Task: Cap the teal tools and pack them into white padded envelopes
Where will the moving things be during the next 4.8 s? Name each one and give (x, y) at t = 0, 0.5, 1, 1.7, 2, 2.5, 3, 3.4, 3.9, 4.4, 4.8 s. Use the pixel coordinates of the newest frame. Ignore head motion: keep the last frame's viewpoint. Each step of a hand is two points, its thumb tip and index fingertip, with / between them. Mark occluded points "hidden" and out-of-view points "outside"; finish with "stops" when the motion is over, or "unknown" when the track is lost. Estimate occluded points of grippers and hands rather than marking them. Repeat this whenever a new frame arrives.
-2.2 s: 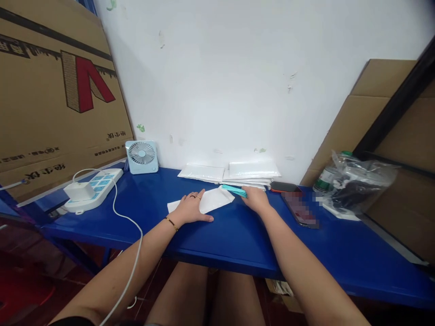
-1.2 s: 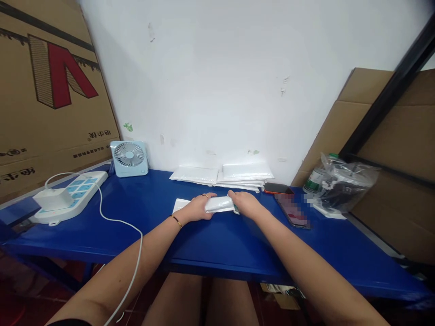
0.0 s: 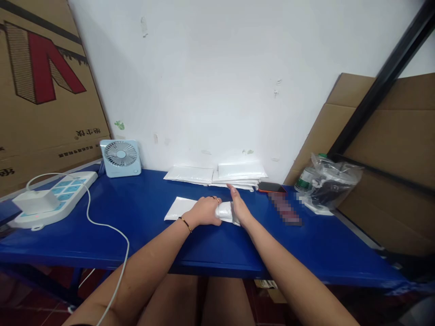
white padded envelope: (201, 211) (208, 220) (206, 218) (205, 212) (204, 211) (219, 179) (239, 171) (234, 172) (236, 169) stops
bundle of teal tools: hidden (218, 238) (212, 245) hidden hidden hidden hidden hidden hidden hidden hidden
left hand: (220, 223)/(221, 210) (192, 221)/(210, 210) (204, 255)/(205, 252) (200, 237)/(197, 241) (199, 233)/(196, 238) (190, 197)/(192, 203) (191, 198)/(192, 205) (192, 200)/(193, 206) (192, 202)/(193, 208) (193, 202)/(194, 208) (186, 198)/(185, 194)

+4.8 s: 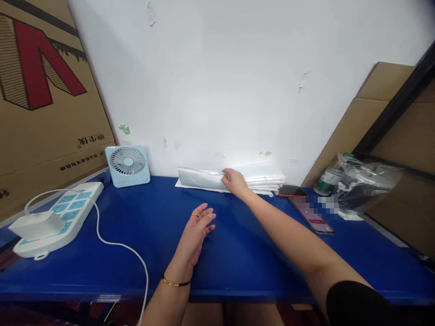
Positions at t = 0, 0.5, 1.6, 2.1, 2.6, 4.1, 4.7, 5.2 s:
white padded envelope: (202, 179) (212, 211) (225, 188) (224, 169) (227, 163) (172, 219) stops
bunch of teal tools: hidden hidden (279, 218) (266, 227) (262, 235) stops
left hand: (211, 212)/(207, 206) (203, 203)/(205, 192) (236, 181)/(213, 163) (244, 169)/(222, 141) (242, 179)/(227, 144) (214, 256)/(209, 258) (243, 208)/(240, 210) (240, 209)/(236, 213)
right hand: (226, 177)/(221, 175) (240, 213)/(235, 211) (260, 194)/(260, 203) (256, 200)/(257, 209) (255, 200)/(257, 208) (251, 219)/(249, 217) (254, 210)/(251, 204) (253, 207)/(250, 204)

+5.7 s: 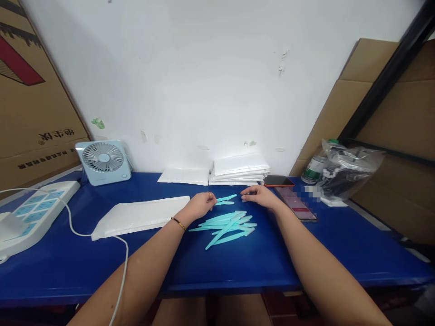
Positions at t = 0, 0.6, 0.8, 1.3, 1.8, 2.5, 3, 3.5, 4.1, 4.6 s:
left hand: (216, 200)/(214, 206) (212, 201)/(212, 202) (214, 205)/(216, 200) (223, 210)/(221, 212) (220, 211)/(217, 210) (218, 208)/(213, 204) (224, 209)/(221, 212) (221, 215)/(218, 213) (221, 213)/(216, 215) (221, 217)/(217, 213)
right hand: (242, 199)/(241, 196) (247, 201)/(247, 198) (244, 211)/(243, 207) (239, 205)/(240, 207) (238, 211)/(239, 210) (241, 210)/(241, 209) (237, 209)/(240, 208) (242, 213)/(243, 211) (239, 216)/(242, 215) (240, 214)/(241, 209)

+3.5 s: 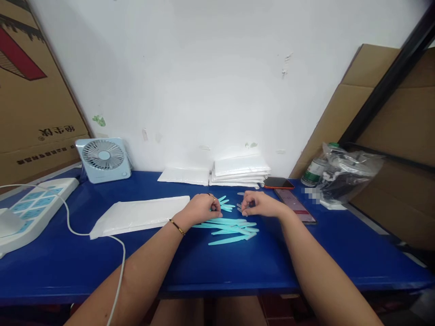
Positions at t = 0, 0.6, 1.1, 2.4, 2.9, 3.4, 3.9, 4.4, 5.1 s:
teal tool: (230, 240) (230, 240) (230, 240) (230, 240) (230, 240) (230, 240) (230, 240) (230, 240) (240, 238)
left hand: (221, 216)/(218, 214) (221, 213)/(217, 216) (222, 218)/(218, 214) (218, 207)/(215, 213) (222, 221)/(218, 220) (226, 233)/(221, 230) (222, 213)/(216, 208) (219, 216)/(216, 219) (233, 235)/(230, 236)
right hand: (243, 214)/(243, 212) (239, 217)/(242, 217) (240, 216)/(241, 210) (249, 210)/(251, 209) (234, 223)/(237, 221) (242, 212)/(245, 212) (246, 208)/(248, 208) (244, 219)/(246, 217) (248, 205)/(248, 207)

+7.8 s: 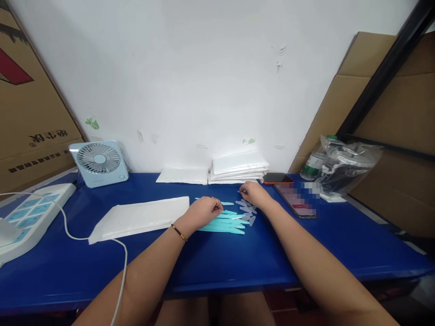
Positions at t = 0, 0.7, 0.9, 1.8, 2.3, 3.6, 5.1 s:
teal tool: (226, 212) (222, 195) (223, 194) (222, 199) (222, 199) hidden hidden
left hand: (221, 210)/(221, 215) (217, 196)/(216, 199) (217, 196)/(216, 198) (220, 211)/(219, 214) (216, 208)/(216, 211) (217, 207)/(216, 199) (221, 216)/(220, 212)
right hand: (243, 193)/(239, 193) (237, 188)/(238, 191) (235, 189)/(236, 192) (242, 203)/(241, 204) (245, 206)/(243, 205) (242, 206)/(239, 204) (246, 199)/(245, 198)

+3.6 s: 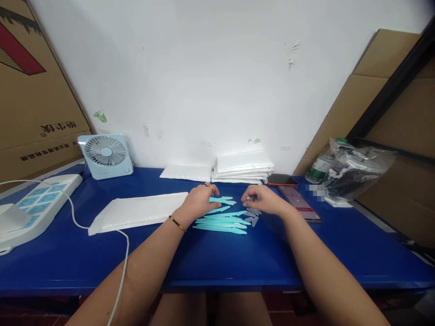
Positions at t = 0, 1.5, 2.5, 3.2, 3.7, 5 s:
teal tool: hidden (231, 210) (226, 190) (228, 192) hidden hidden
clear plastic cap: hidden (245, 200) (242, 186) (237, 191) hidden hidden
left hand: (220, 205)/(219, 197) (224, 214)/(222, 210) (215, 192)/(214, 196) (219, 192)/(219, 197) (225, 220)/(224, 217) (221, 205)/(219, 199)
right hand: (245, 205)/(242, 203) (249, 199)/(248, 198) (246, 185)/(245, 187) (241, 189)/(239, 191) (257, 208)/(253, 207) (244, 203)/(243, 200)

